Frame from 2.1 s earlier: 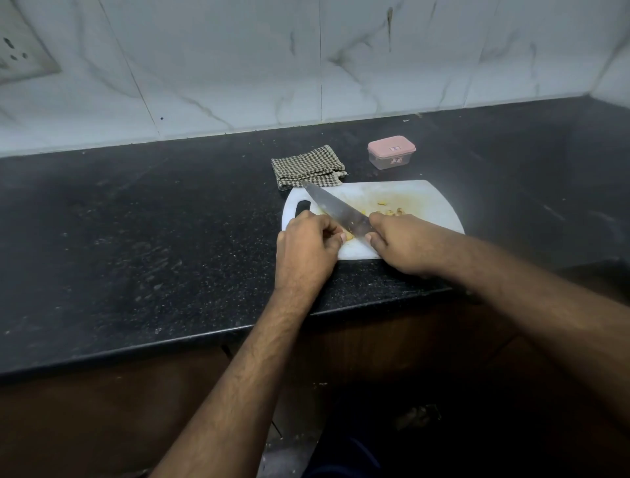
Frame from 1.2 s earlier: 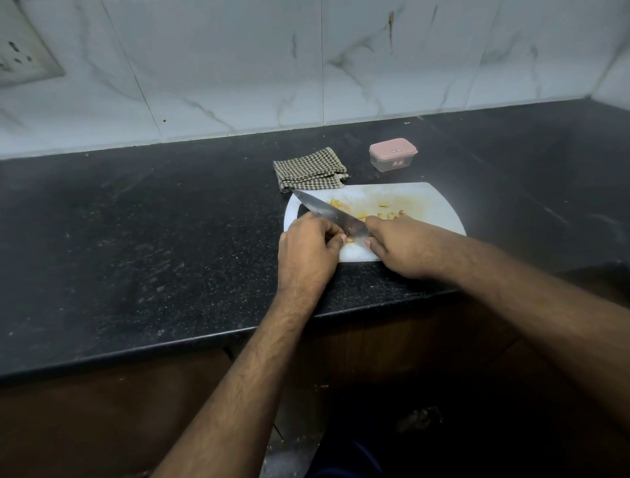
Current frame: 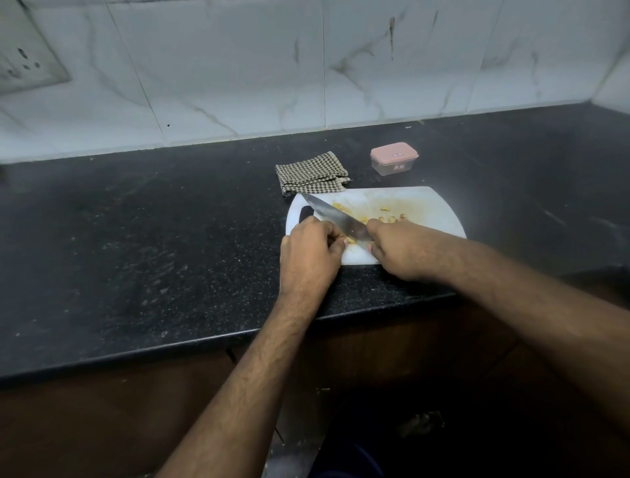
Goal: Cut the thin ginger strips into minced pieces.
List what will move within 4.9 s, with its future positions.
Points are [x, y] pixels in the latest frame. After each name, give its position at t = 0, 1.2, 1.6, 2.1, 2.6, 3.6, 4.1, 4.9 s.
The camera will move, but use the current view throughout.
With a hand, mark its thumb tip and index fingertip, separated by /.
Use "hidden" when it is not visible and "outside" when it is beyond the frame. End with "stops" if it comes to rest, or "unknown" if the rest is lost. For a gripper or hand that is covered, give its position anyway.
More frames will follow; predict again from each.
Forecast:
large kitchen knife with black handle: [348, 223] [348, 222] [345, 223] [347, 225] [370, 220] [387, 196] stops
thin yellow ginger strips: [350, 240] [351, 243] [351, 243] [350, 243] [349, 238] [358, 223] [357, 220] [365, 222]
left hand: [343, 237]/[339, 240] [350, 236]/[344, 242] [350, 235]/[344, 241] [347, 236]/[342, 244] [342, 232]/[343, 238] [351, 217]/[348, 224] [357, 220]/[346, 211] [366, 210]/[366, 207]
right hand: [369, 244]/[368, 235] [368, 243]/[375, 241] [367, 245]/[368, 240] [369, 245]/[364, 234] [381, 228]/[377, 234] [391, 205]/[391, 221] [392, 203]/[392, 219] [389, 208]/[391, 223]

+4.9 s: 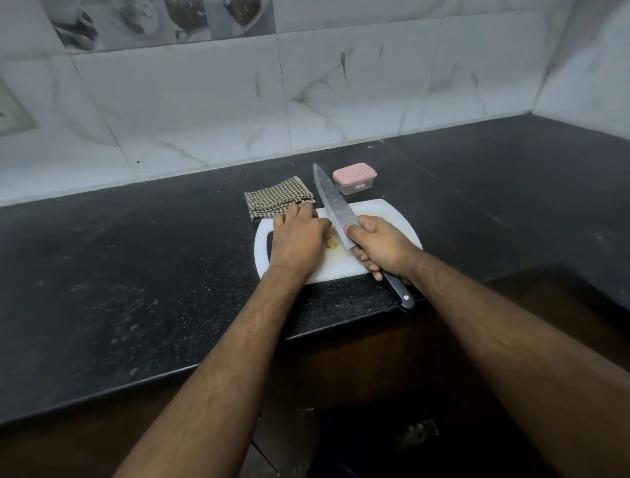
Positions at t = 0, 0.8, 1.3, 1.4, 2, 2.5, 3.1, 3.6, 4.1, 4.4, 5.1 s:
large kitchen knife with black handle: [343, 218] [340, 217] [330, 225] [330, 225] [322, 233] [313, 241] [302, 243] stops
thin yellow ginger strips: [330, 240] [320, 242] [307, 256] [308, 258] [309, 261] stops
left hand: [329, 230]/[330, 227] [313, 237]/[312, 232] [299, 252]/[306, 248] [303, 254]/[307, 250] [304, 259]/[303, 257] [304, 259]/[304, 259] stops
right hand: [348, 227]/[350, 240] [342, 228]/[347, 241] [329, 237]/[342, 251] [330, 237]/[343, 251] [327, 244]/[340, 253] [324, 253]/[340, 259] [318, 254]/[329, 256] stops

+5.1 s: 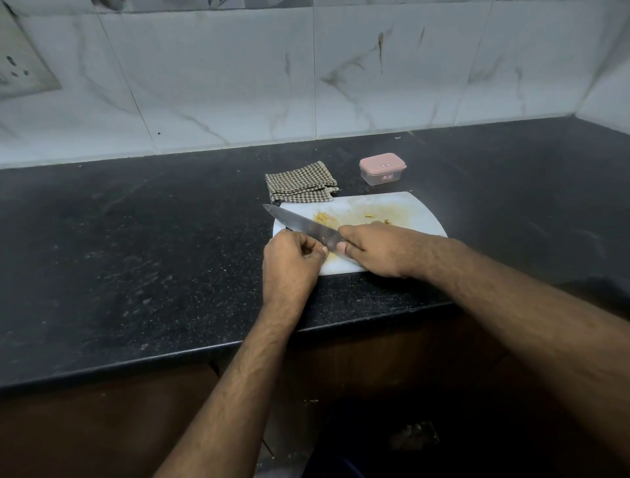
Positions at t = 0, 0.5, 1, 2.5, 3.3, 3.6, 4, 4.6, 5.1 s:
large kitchen knife with black handle: [322, 234] [320, 235] [324, 233] [351, 214] [354, 212] [356, 207] [371, 194] [363, 200] [339, 217]
thin yellow ginger strips: [329, 253] [329, 254] [329, 254] [330, 246] [330, 226] [331, 230] [361, 237] [339, 245] [320, 253]
left hand: [324, 247]/[323, 253] [320, 250]/[323, 253] [321, 248]/[322, 253] [327, 240]/[329, 245] [317, 215]/[319, 221] [316, 219]/[328, 212] [361, 239]/[365, 225] [350, 239]/[342, 237] [311, 247]/[321, 241]
right hand: [340, 245]/[348, 250] [337, 246]/[347, 249] [340, 243]/[350, 248] [356, 222]/[365, 238] [359, 222]/[364, 238] [361, 218]/[365, 236] [375, 202]/[373, 219] [365, 210]/[371, 226] [343, 232]/[359, 246]

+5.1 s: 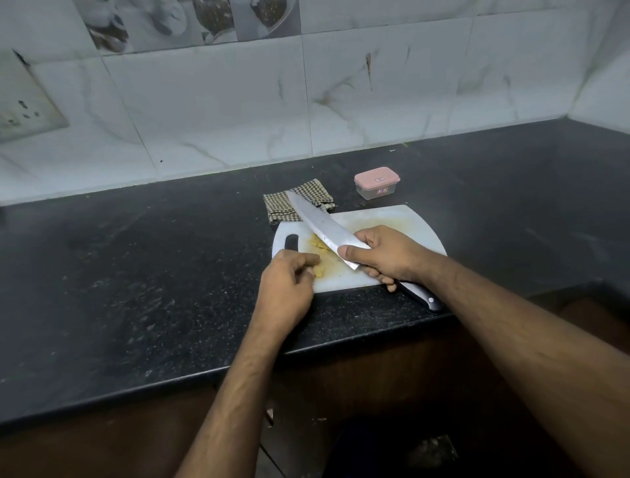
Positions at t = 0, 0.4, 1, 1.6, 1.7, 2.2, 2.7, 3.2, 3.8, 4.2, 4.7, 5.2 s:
large kitchen knife with black handle: [334, 235] [326, 243] [312, 249] [311, 250] [309, 249] [311, 250] [312, 246] [309, 249] [312, 250] [312, 247] [311, 248] [306, 250]
left hand: [309, 265]/[318, 259] [317, 266]/[312, 264] [319, 263]/[315, 265] [319, 265]/[314, 267] stops
right hand: [338, 249]/[355, 262] [333, 256]/[336, 254] [330, 259]/[344, 264] [329, 256]/[346, 265] [328, 258]/[347, 264] [328, 260]/[341, 266] [330, 256]/[344, 265] [327, 260]/[339, 268] [325, 259]/[339, 265] [328, 256]/[340, 264] [325, 257]/[339, 263] [323, 259]/[338, 266]

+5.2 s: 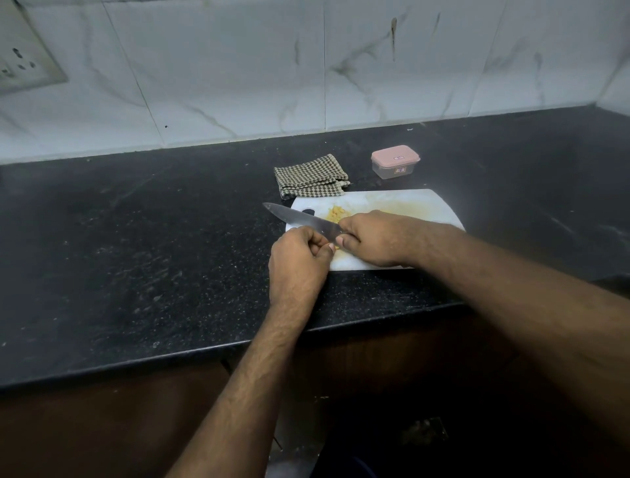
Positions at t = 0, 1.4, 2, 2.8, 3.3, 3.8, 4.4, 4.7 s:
large kitchen knife with black handle: [322, 227] [324, 226] [323, 225] [324, 222] [321, 226] [329, 222] [355, 210] [356, 208]
thin yellow ginger strips: [337, 248] [336, 247] [335, 248] [335, 248] [336, 248] [335, 249] [336, 237] [340, 225]
left hand: [329, 246]/[327, 249] [327, 244]/[328, 248] [326, 245]/[328, 248] [329, 242]/[329, 248] [326, 242]/[329, 247] [327, 244]/[328, 248] [327, 234]/[334, 233] [349, 219]/[325, 194]
right hand: [339, 237]/[355, 245] [339, 235]/[352, 243] [339, 234]/[349, 239] [340, 235]/[352, 239] [335, 236]/[345, 240] [343, 231]/[360, 241] [363, 219]/[371, 235] [365, 220]/[369, 236]

